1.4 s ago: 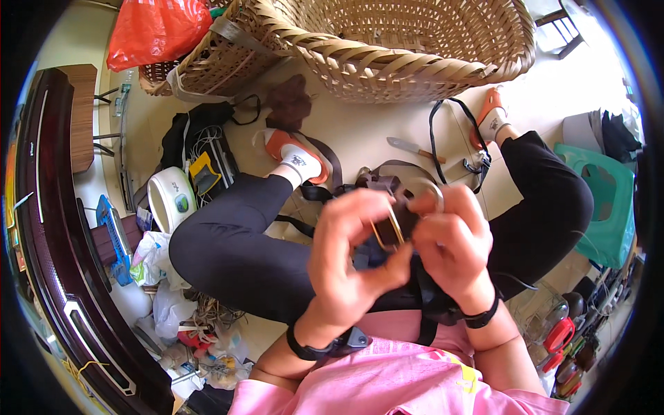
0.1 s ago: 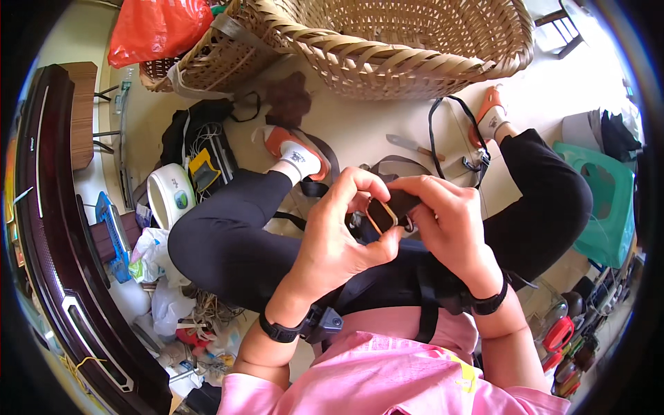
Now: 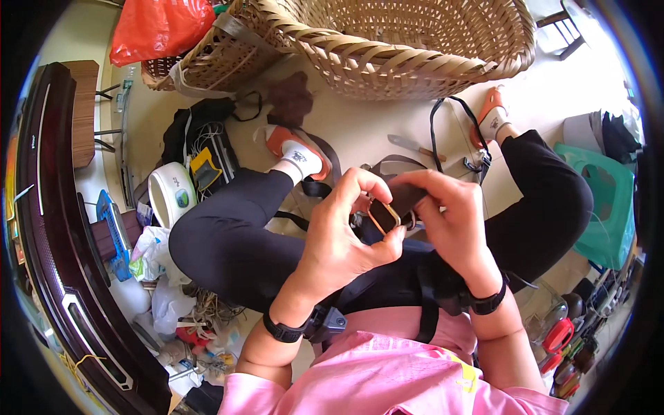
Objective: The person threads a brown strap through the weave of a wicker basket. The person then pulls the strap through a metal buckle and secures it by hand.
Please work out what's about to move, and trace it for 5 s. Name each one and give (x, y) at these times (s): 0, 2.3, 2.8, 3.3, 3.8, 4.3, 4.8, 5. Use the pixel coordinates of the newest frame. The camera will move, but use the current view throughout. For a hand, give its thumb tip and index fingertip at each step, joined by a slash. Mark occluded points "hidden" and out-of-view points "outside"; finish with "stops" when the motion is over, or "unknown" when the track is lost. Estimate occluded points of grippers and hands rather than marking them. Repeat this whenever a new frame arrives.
brown strap with metal buckles: (394, 207) (280, 91) (375, 93) (382, 57) (453, 143) (399, 121) (401, 120) (355, 147)
right hand: (411, 205)/(398, 183) (513, 230)/(514, 167) (580, 246)/(611, 210) (596, 156)/(616, 154) (507, 177)/(528, 153) unknown

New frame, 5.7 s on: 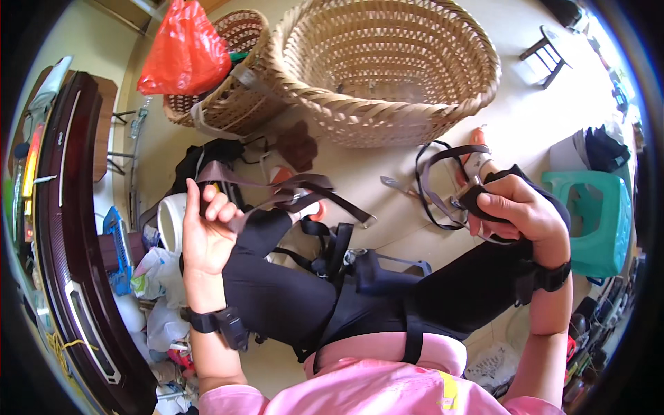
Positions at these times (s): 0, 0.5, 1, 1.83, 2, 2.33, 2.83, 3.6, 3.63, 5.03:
brown strap with metal buckles: (306, 187) (445, 235) (420, 234) (381, 205) (381, 199) (356, 203) (367, 208) (365, 222) (362, 224) (371, 254)
left hand: (187, 179)/(212, 189) (402, 208)/(426, 199) (395, 219)/(415, 222) (327, 203)/(333, 197) (327, 203)/(333, 200) (320, 214)/(335, 211) (331, 217)/(344, 209) (344, 225)/(349, 215) (348, 227)/(353, 217) (366, 261)/(378, 290)
right hand: (474, 199)/(470, 230) (460, 237)/(460, 274) (488, 221)/(483, 260) (494, 187)/(501, 196) (491, 157)/(493, 165) (480, 139)/(478, 144) (479, 140)/(476, 147) (455, 179)/(454, 167) (447, 194)/(444, 173) (392, 274)/(401, 290)

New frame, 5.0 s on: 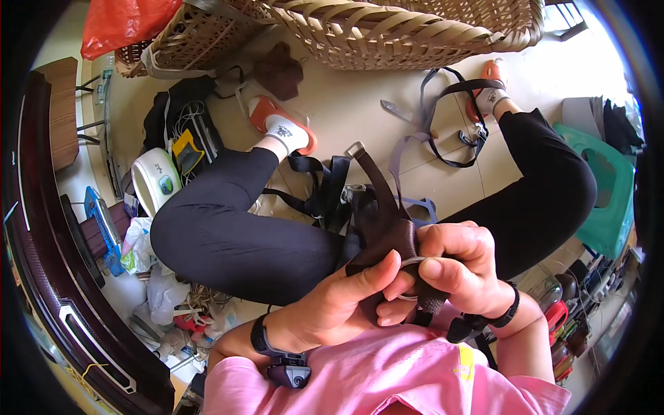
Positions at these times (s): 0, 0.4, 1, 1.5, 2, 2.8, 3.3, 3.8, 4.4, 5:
brown strap with metal buckles: (389, 233) (366, 207) (364, 192) (375, 203) (351, 168) (389, 133) (393, 188) (436, 310) (363, 177) (398, 217)
left hand: (384, 248)/(397, 282) (346, 216)/(360, 228) (311, 221)/(315, 232) (328, 219)/(332, 222) (215, 186)/(221, 174) (184, 161)/(189, 149) (317, 192)/(323, 189) (368, 172)/(409, 176) (358, 158)/(372, 157) (405, 213)/(404, 205)
right hand: (419, 268)/(426, 281) (396, 249)/(385, 236) (489, 132)/(489, 122) (528, 148)/(550, 154) (614, 134)/(610, 108) unknown

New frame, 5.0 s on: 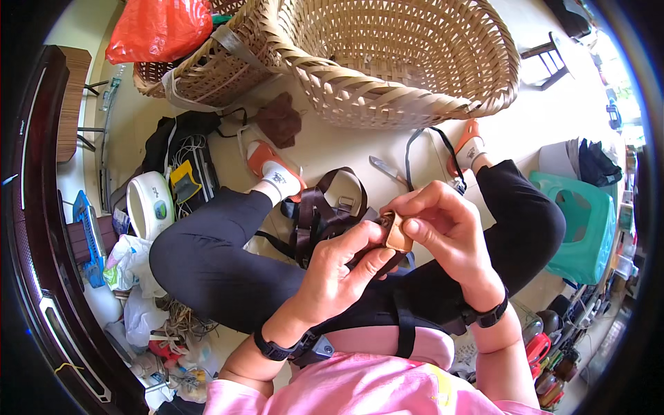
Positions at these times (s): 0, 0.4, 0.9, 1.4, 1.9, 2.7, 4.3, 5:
brown strap with metal buckles: (386, 254) (372, 249) (339, 206) (332, 203) (329, 202) (332, 198) (351, 210) (355, 210)
left hand: (392, 251)/(390, 246) (375, 235)/(378, 234) (346, 164)/(356, 164) (347, 158)/(349, 124) (338, 157)/(342, 122) (339, 154)/(342, 123) (361, 180)/(379, 179) (369, 187)/(382, 164)
right hand: (405, 225)/(402, 211) (378, 249)/(384, 206) (384, 204)/(385, 163) (499, 412)/(492, 409) unknown

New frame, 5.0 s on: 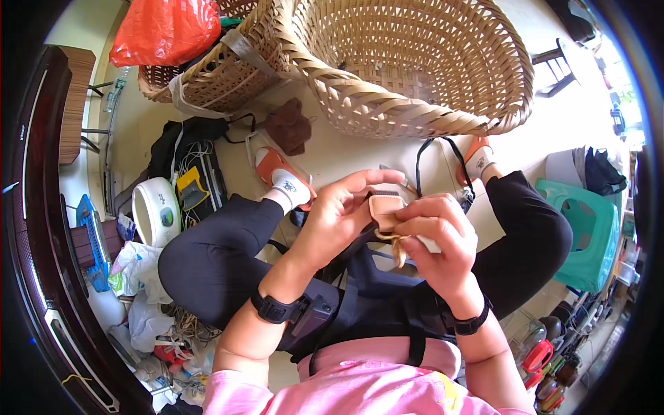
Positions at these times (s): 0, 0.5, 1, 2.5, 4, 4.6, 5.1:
brown strap with metal buckles: (373, 228) (374, 229) (372, 235) (372, 235) (362, 232) (380, 202) (371, 218)
large empty wicker basket: (403, 62) (403, 62) (403, 62) (407, 49) (412, 52) (418, 47) (419, 48)
left hand: (388, 205)/(400, 181) (383, 187)/(395, 192) (379, 159)/(388, 153) (383, 133)/(374, 129) (363, 108)/(362, 130) (373, 85)/(345, 82) (392, 99)/(391, 64)
right hand: (398, 237)/(403, 224) (413, 194)/(412, 187) (415, 224)/(414, 217) (397, 103)/(407, 111) (372, 88)/(378, 88) (385, 68)/(390, 72) (387, 72)/(397, 76)

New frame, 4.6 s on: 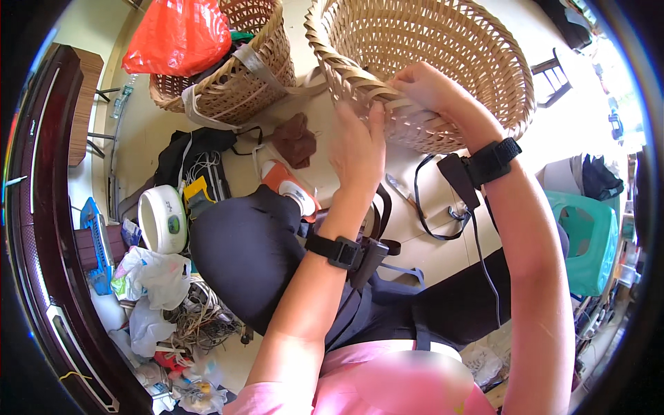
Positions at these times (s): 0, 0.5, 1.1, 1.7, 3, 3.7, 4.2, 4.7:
brown strap with metal buckles: (384, 213) (376, 227) (385, 222) (393, 213) (393, 214) (381, 235) (342, 234) (343, 241)
large empty wicker basket: (419, 64) (421, 66) (426, 65) (428, 58) (428, 52) (430, 72) (412, 133) (405, 145)
left hand: (378, 102)/(352, 99) (395, 115)/(395, 83) (417, 122)/(416, 95) (424, 138)/(422, 99) (431, 141)/(438, 89) (424, 188)/(430, 158) (410, 242)/(418, 229) (414, 244)/(417, 239)
right hand: (389, 85)/(393, 89) (391, 89)/(400, 93) (412, 95)/(420, 100) (419, 97)/(424, 97) (417, 101)/(427, 102) (428, 145)/(438, 143) (416, 201)/(428, 200) (412, 197)/(422, 200)

